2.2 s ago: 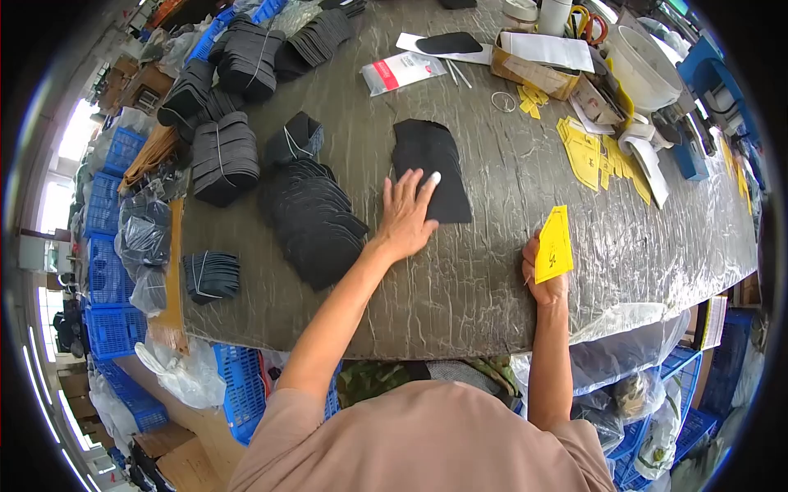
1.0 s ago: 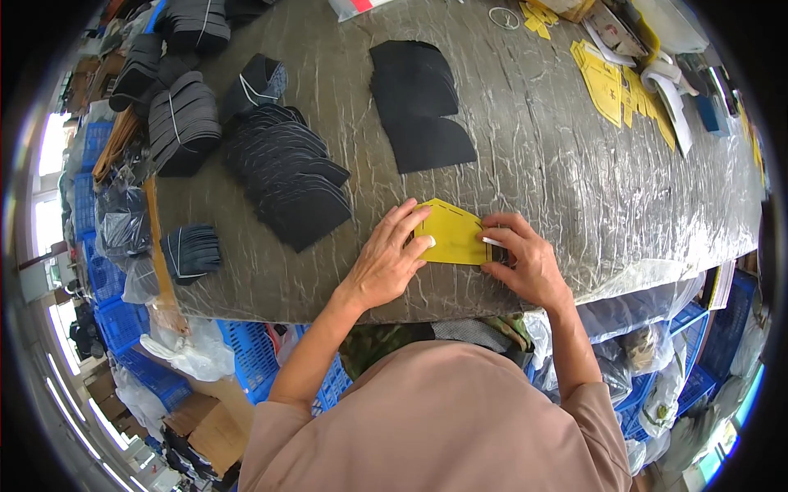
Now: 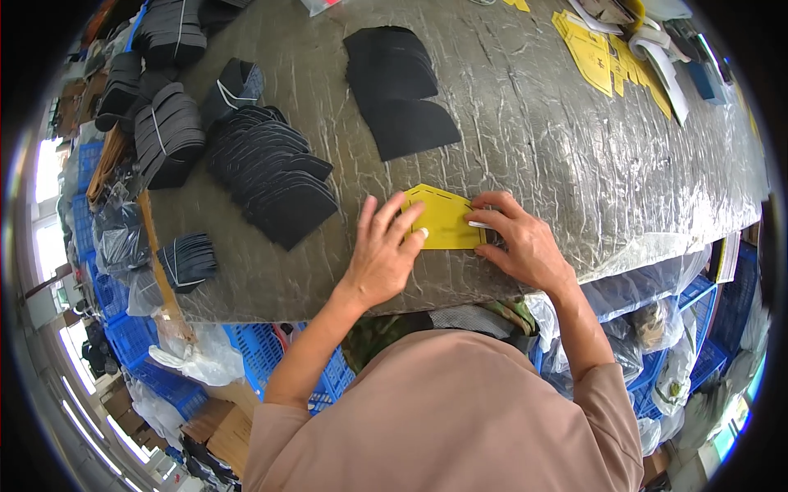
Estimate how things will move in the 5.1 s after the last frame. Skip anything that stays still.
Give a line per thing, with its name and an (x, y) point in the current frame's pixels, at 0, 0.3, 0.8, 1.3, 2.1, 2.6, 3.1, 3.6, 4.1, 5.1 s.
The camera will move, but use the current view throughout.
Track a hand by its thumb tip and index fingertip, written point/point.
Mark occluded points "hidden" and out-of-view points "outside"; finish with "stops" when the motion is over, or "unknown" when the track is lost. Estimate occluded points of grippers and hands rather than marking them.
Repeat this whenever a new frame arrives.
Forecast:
yellow card template: (441, 220) (440, 216) (444, 214) (430, 206) (441, 210) (443, 212) (441, 215) (442, 213) (443, 213) (565, 165)
white marking pen: (478, 224) (479, 223) (494, 180) (427, 223) (440, 179) (476, 190) (501, 210) (514, 258) (484, 186) (524, 168)
left hand: (410, 249)/(420, 232) (449, 250)/(451, 238) (458, 248)/(454, 238) (463, 251)/(466, 227) (466, 249)/(462, 231) (455, 247)/(454, 238) (449, 246)/(449, 240) (450, 243)/(450, 237) (448, 247)/(448, 236) (328, 183)/(309, 143)
right hand: (483, 251)/(472, 218) (483, 250)/(474, 216) (479, 183)/(475, 180) (421, 232)/(426, 227) (433, 183)/(434, 182) (469, 191)/(468, 188) (493, 208)/(492, 206) (502, 253)/(504, 252) (477, 201)/(480, 195) (562, 160)/(548, 156)

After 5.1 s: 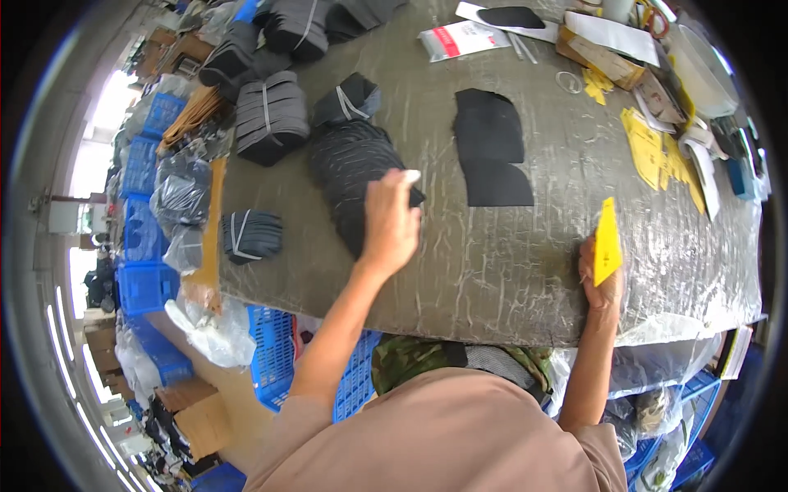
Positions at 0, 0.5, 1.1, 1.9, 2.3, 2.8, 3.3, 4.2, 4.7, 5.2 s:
yellow card template: (607, 242) (556, 252) (499, 267) (496, 270) (494, 267) (496, 267) (487, 258) (492, 262) (497, 264) (497, 266)
white marking pen: (574, 239) (591, 235) (526, 271) (525, 277) (524, 275) (554, 234) (493, 267) (500, 236) (511, 237) (540, 255)
black fabric piece: (384, 215) (377, 232) stops
black fabric piece: (497, 184) (506, 253) hidden hidden hidden hidden hidden hidden hidden hidden
left hand: (412, 211)/(410, 171) (483, 272)/(484, 226) (470, 291)/(477, 269) (461, 294)/(477, 279) (492, 299)/(496, 283) (497, 296)/(503, 281) (513, 303)/(517, 279) (512, 297)/(519, 276) (508, 297)/(516, 276) (501, 294)/(508, 279)
right hand: (606, 238)/(595, 233) (571, 245)/(568, 239) (526, 292)/(526, 264) (524, 300)/(522, 269) (523, 301)/(522, 269) (542, 233)/(537, 233) (486, 272)/(490, 269) (492, 240)/(493, 239) (506, 239)/(505, 238) (535, 256)/(535, 253)

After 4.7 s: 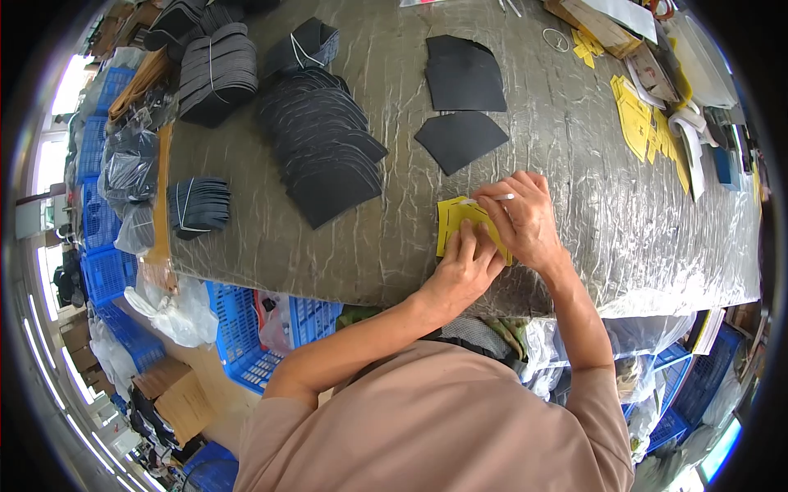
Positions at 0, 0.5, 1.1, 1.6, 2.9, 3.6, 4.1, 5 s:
yellow card template: (470, 226) (472, 229) (470, 229) (471, 228) (593, 208) (484, 227) (477, 225) (474, 228)
white marking pen: (490, 199) (522, 220) (539, 255) (516, 213) hidden (528, 204) (513, 232) (506, 240)
black fabric piece: hidden hidden hidden hidden (350, 180) (348, 200) stops
left hand: (483, 262)/(492, 240) (475, 259)/(483, 244) (469, 258)/(478, 245) (469, 256)/(477, 242) (359, 175)/(349, 134) (437, 241)/(443, 201) (446, 250)/(457, 228) (433, 249)/(451, 237)
right hand: (484, 200)/(483, 199) (515, 221)/(516, 218) (529, 250)/(532, 249) (512, 229)/(514, 226) (593, 204)/(579, 192) (514, 218)/(515, 213) (508, 261)/(510, 226) (508, 265)/(503, 234)

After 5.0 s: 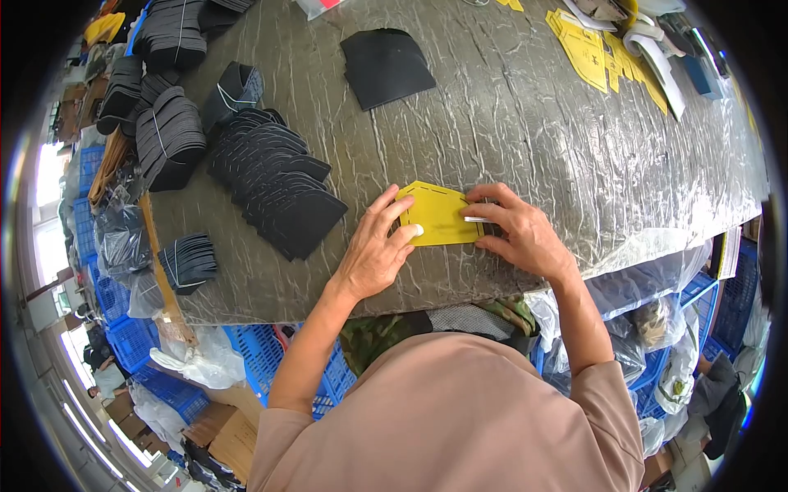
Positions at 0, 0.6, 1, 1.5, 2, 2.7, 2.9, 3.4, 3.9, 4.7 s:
white marking pen: (474, 219) (474, 216) (482, 204) (433, 208) (426, 192) (437, 174) (436, 178) (478, 185) (495, 197) (485, 181)
left hand: (406, 246)/(417, 231) (451, 250)/(452, 235) (455, 243)/(451, 241) (461, 245)/(465, 222) (466, 241)/(469, 219) (467, 245)/(464, 226) (461, 245)/(461, 230) (455, 243)/(455, 235) (451, 242)/(450, 241) (450, 240)/(449, 234)
right hand: (483, 243)/(468, 213) (483, 241)/(469, 211) (485, 224)/(477, 205) (427, 219)/(431, 214) (418, 202)/(422, 198) (428, 180)/(428, 177) (429, 182)/(428, 180) (472, 186)/(469, 185) (485, 197)/(486, 195) (483, 199)/(486, 197)

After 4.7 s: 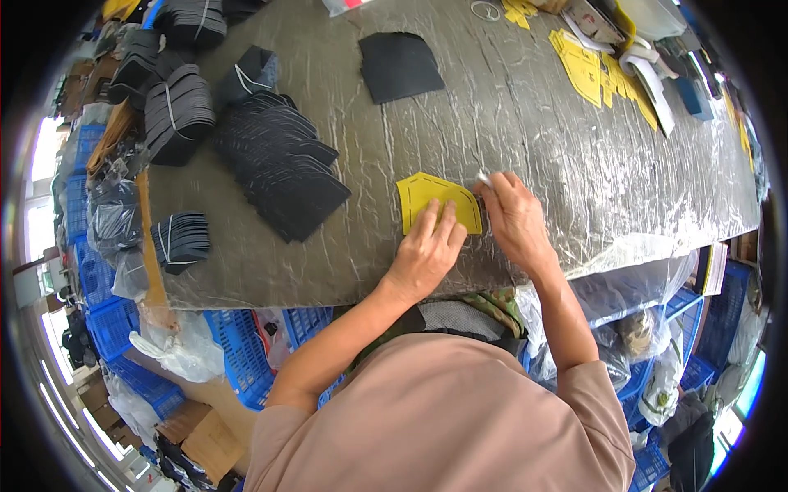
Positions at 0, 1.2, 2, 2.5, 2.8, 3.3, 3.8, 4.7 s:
yellow card template: (437, 204) (552, 157) (540, 157) (513, 172) (448, 211) (444, 209) stops
white marking pen: (485, 180) (565, 146) (555, 146) (548, 154) (481, 181) (483, 209) stops
black fabric piece: hidden (308, 187) (302, 214) stops
black fabric piece: (401, 70) (401, 70) (422, 124) (447, 206) (442, 182) hidden hidden hidden
left hand: (448, 235)/(447, 228) (300, 175)/(289, 144) (431, 168)/(423, 118) (430, 228)/(420, 176) (417, 238)/(422, 207) (413, 240)/(425, 213) (413, 242)/(422, 221) (454, 238)/(455, 220)
right hand: (483, 196)/(485, 195) (550, 156)/(543, 147) (542, 155)/(536, 151) (530, 167)/(524, 159) (475, 195)/(474, 187) (481, 237)/(478, 203) stops

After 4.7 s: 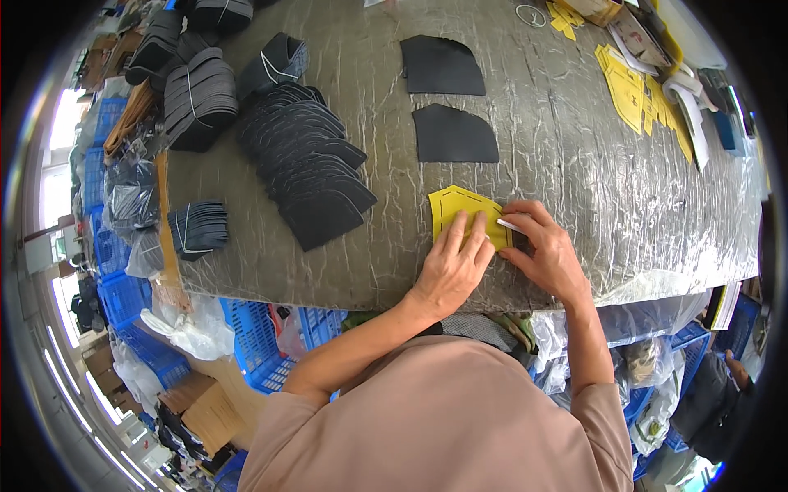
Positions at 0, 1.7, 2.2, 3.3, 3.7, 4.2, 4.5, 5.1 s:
yellow card template: (467, 218) (457, 213) (461, 214) (468, 219) (466, 216) (492, 186) (601, 176) (585, 177)
white marking pen: (507, 224) (466, 196) (477, 185) (537, 247) (532, 198) (551, 169) (558, 166) (573, 161)
black fabric piece: hidden hidden hidden hidden hidden (471, 225) (472, 224) (338, 210)
left hand: (477, 253)/(480, 234) (494, 250)/(498, 233) (489, 252)/(495, 233) (474, 247)/(484, 232) (473, 244)/(480, 231) (434, 230)/(438, 201) (432, 211)/(443, 176) (395, 170)/(394, 132)
right hand: (505, 252)/(505, 219) (456, 202)/(460, 199) (467, 188)/(468, 187) (528, 243)/(529, 241) (520, 213)/(518, 212) (533, 183)/(530, 182) (595, 180)/(578, 163) (582, 175)/(570, 165)

